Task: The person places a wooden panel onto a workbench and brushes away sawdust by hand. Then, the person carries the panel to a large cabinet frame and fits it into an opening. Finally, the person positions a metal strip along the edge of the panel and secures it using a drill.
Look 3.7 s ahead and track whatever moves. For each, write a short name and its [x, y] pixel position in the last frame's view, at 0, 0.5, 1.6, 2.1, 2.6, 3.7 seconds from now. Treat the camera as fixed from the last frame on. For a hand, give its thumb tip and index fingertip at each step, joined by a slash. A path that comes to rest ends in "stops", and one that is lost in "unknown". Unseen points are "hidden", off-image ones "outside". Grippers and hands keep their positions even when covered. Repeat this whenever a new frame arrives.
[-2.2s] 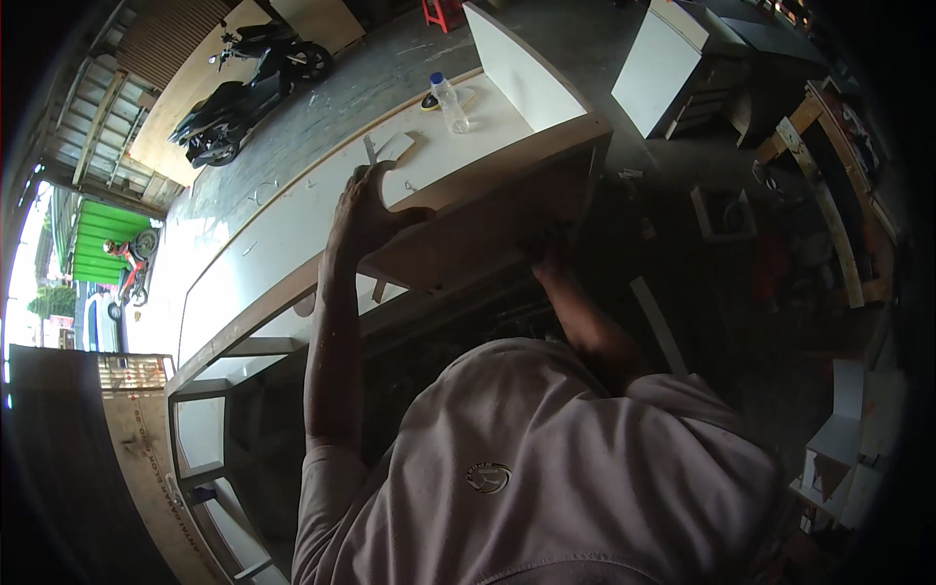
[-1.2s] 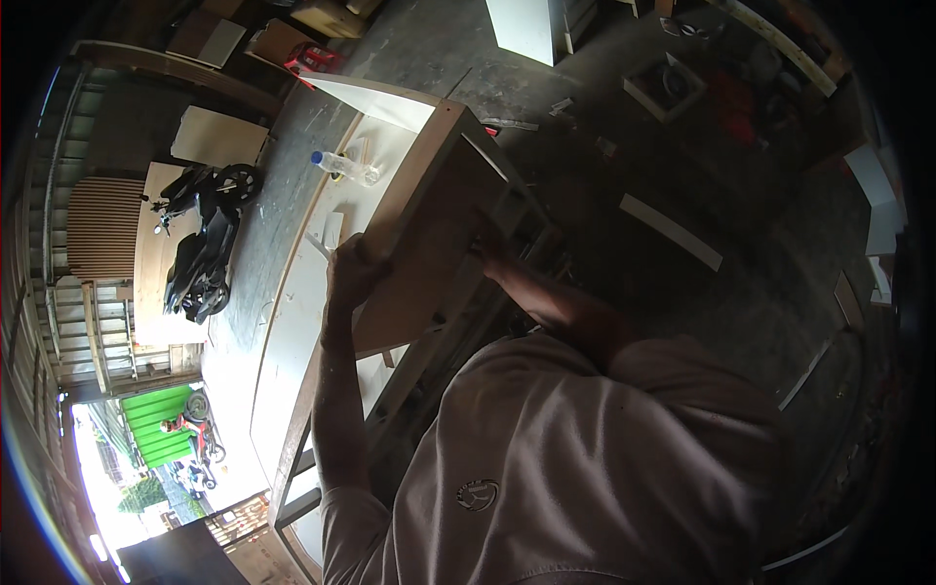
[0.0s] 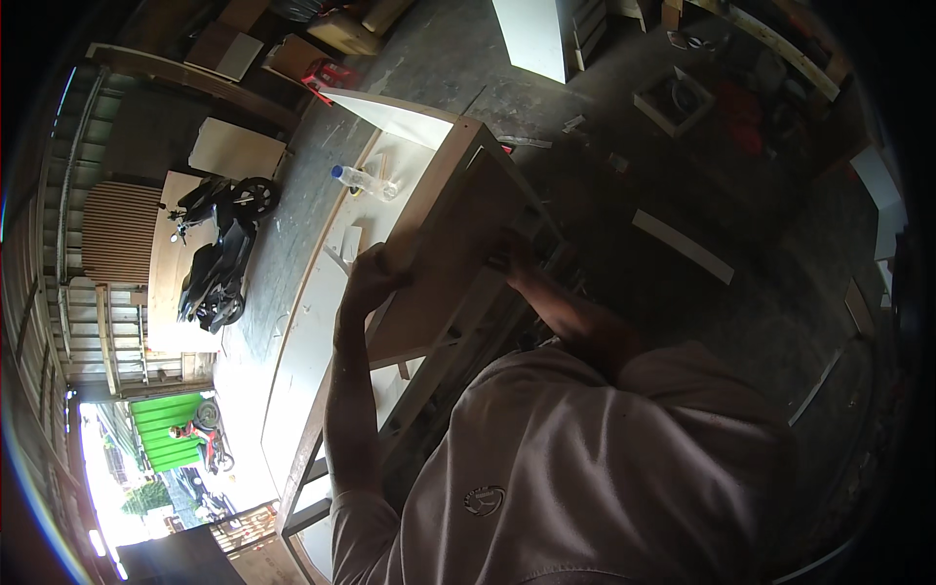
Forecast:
left hand: [412, 280]/[403, 253] [413, 275]/[400, 258] [417, 273]/[404, 255] [418, 269]/[404, 242] [405, 310]/[392, 286] [404, 313]/[392, 293]
right hand: [503, 230]/[496, 228] [500, 233]/[492, 231] [503, 233]/[497, 228] [501, 228]/[498, 223] [506, 233]/[500, 227] [494, 249]/[494, 224]

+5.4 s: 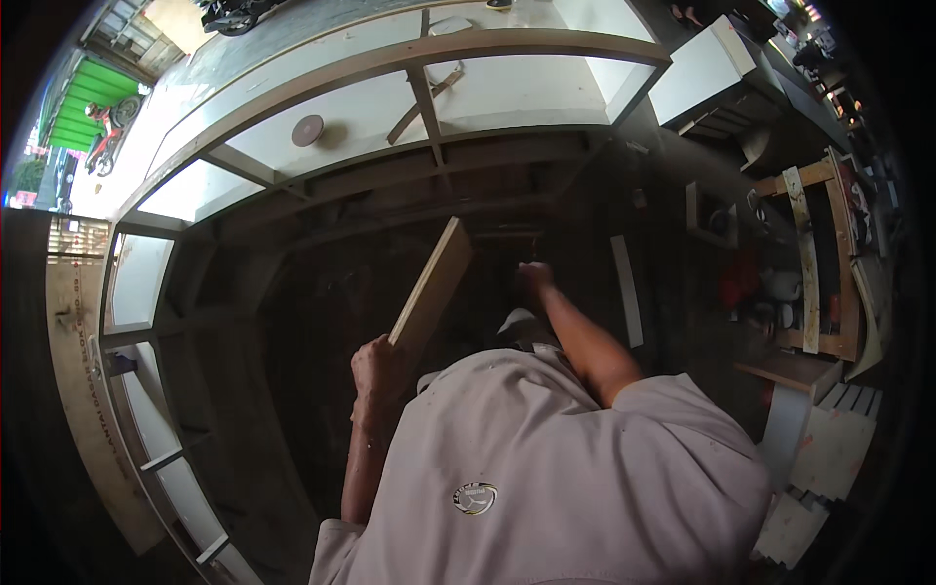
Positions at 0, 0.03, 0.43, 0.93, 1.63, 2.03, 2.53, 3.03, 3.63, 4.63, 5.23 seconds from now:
rectangular wooden panel: [431, 292] [425, 303] [414, 408] [491, 443] [531, 457] [545, 477] [532, 489] [518, 544] outside outside outside
left hand: [403, 349]/[395, 348] [397, 357]/[388, 356] [421, 452]/[413, 453] [532, 465]/[531, 472] [574, 443]/[577, 445] [572, 462]/[575, 462] [544, 470]/[551, 464] [523, 532]/[529, 524] outside outside outside
right hand: [521, 263]/[519, 273] [524, 267]/[523, 277] [576, 306]/[582, 314] [489, 214]/[491, 214] [440, 324]/[434, 327] [400, 362]/[405, 363] [371, 497]/[372, 496] [397, 536]/[396, 535] [393, 575]/[393, 573] outside outside

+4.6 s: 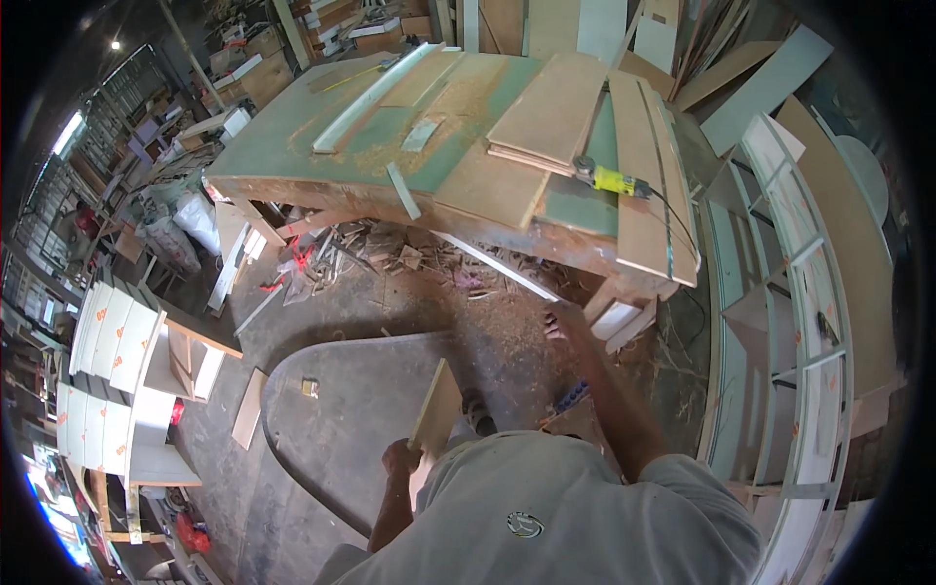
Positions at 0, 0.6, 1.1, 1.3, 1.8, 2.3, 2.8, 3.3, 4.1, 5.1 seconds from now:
rectangular wooden panel: [436, 421] [420, 345] [445, 303] [448, 299] [450, 260] [442, 212] [427, 219] [505, 129] [514, 117] [507, 125]
short thick plywood board: [494, 186] [485, 165] [455, 150] [451, 144] [429, 139] stops
left hand: [420, 448]/[412, 443] [403, 373]/[394, 370] [437, 336]/[424, 334] [447, 337]/[432, 337] [430, 294]/[419, 293] [424, 254]/[414, 251] [413, 256]/[400, 257] [475, 146]/[467, 141] [490, 123]/[480, 112] [431, 183]/[393, 174]
right hand: [546, 302]/[544, 312] [518, 197]/[522, 215] [462, 199]/[467, 213] [457, 198]/[461, 209] [462, 190]/[463, 199] [515, 164]/[522, 150] [511, 177]/[513, 160] [529, 207]/[519, 194] [551, 207]/[545, 201] [545, 172]/[536, 157]

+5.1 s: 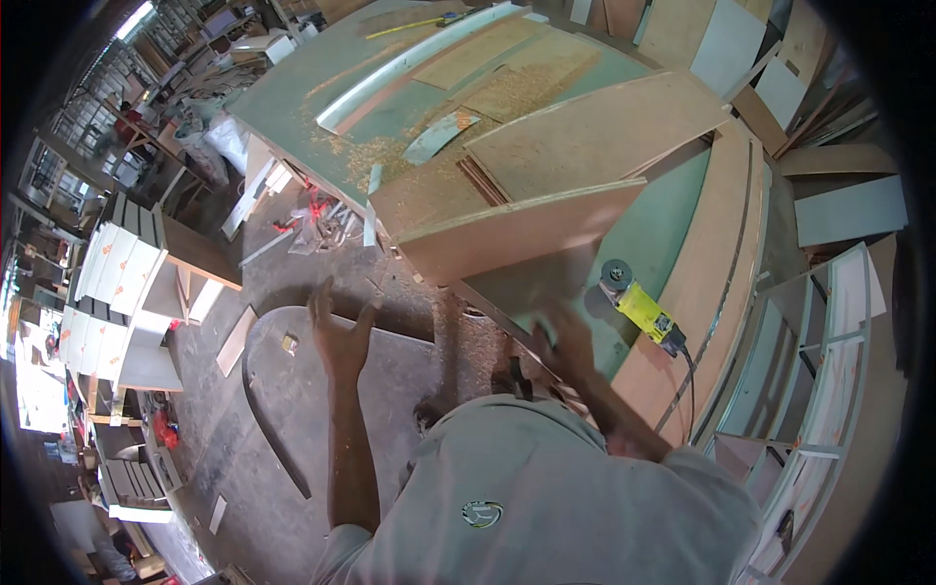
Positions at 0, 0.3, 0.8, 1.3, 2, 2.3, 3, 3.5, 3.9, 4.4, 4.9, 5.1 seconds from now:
left hand: [374, 303]/[332, 277] [455, 280]/[409, 241] [451, 273]/[406, 240] [453, 279]/[406, 249] [423, 472]/[427, 471] [290, 544]/[293, 516] unknown
right hand: [537, 328]/[536, 301] [542, 233]/[549, 190] [470, 257]/[463, 209] [674, 242]/[686, 232] [412, 401]/[407, 388] [373, 416]/[371, 403] [341, 407]/[343, 398] [244, 472]/[246, 466] [245, 499]/[244, 493] [234, 514]/[235, 512] [201, 536]/[201, 531] [194, 556]/[194, 552]

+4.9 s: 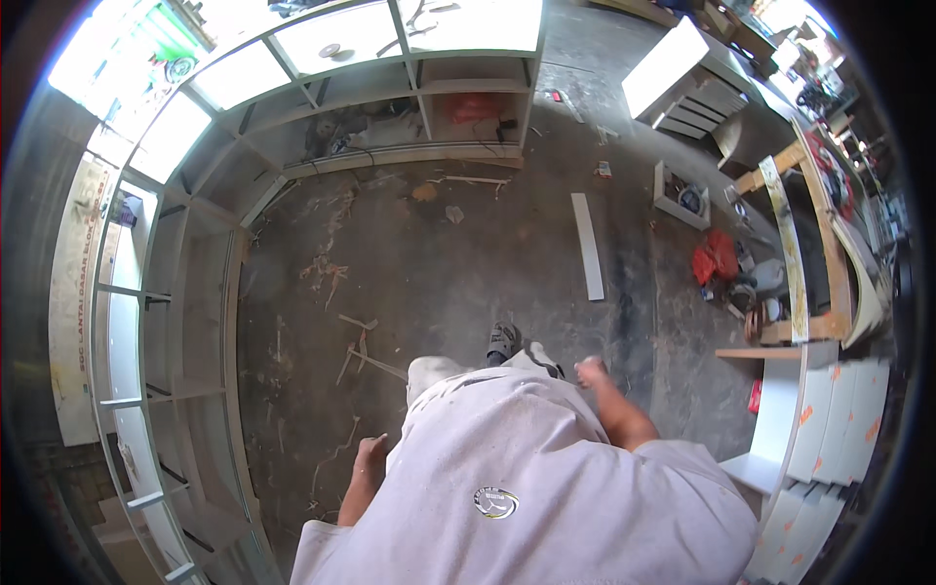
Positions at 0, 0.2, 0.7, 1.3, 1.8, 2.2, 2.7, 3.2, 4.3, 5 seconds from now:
long metal slide strip: hidden hidden hidden hidden [469, 170] [464, 177] [422, 193] [394, 291] hidden [417, 226]
left hand: [388, 433]/[388, 443] [419, 378]/[416, 383] [431, 283]/[429, 297] [532, 247]/[525, 278] [515, 254]/[508, 283] [503, 253]/[494, 284] [432, 211]/[437, 222] [400, 288]/[408, 289] unknown
right hand: [574, 366]/[577, 372] [570, 283]/[574, 288] [539, 211]/[545, 215] [515, 159]/[517, 158] [491, 169]/[493, 165] [489, 180]/[489, 173] [442, 187]/[444, 185] [377, 128]/[377, 127] [357, 125]/[360, 119] [355, 122]/[356, 120]

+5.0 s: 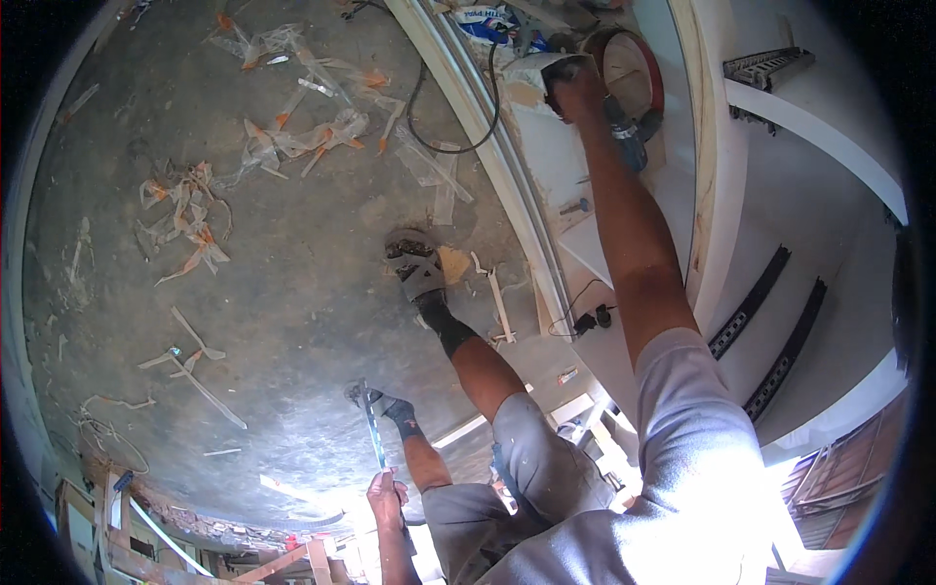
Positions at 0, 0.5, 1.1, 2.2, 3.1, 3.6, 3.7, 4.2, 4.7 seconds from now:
long metal slide strip: [382, 462] [370, 477] [359, 454] [358, 537] [224, 575] outside outside outside outside
blue cordless drill: [626, 139] [626, 139] [622, 123] [579, 279] outside outside [117, 576] [125, 580] hidden
left hand: [385, 471]/[396, 472] [374, 482]/[385, 481] [361, 461]/[371, 462] [372, 541]/[377, 533] outside/[247, 584] outside outside outside outside
right hand: [549, 77]/[555, 70] [575, 93]/[575, 85] [628, 113]/[620, 113] [539, 227]/[559, 210] [148, 519]/[117, 492] [110, 540]/[101, 527] [101, 538]/[90, 527] [111, 560]/[99, 550] outside/[116, 582]

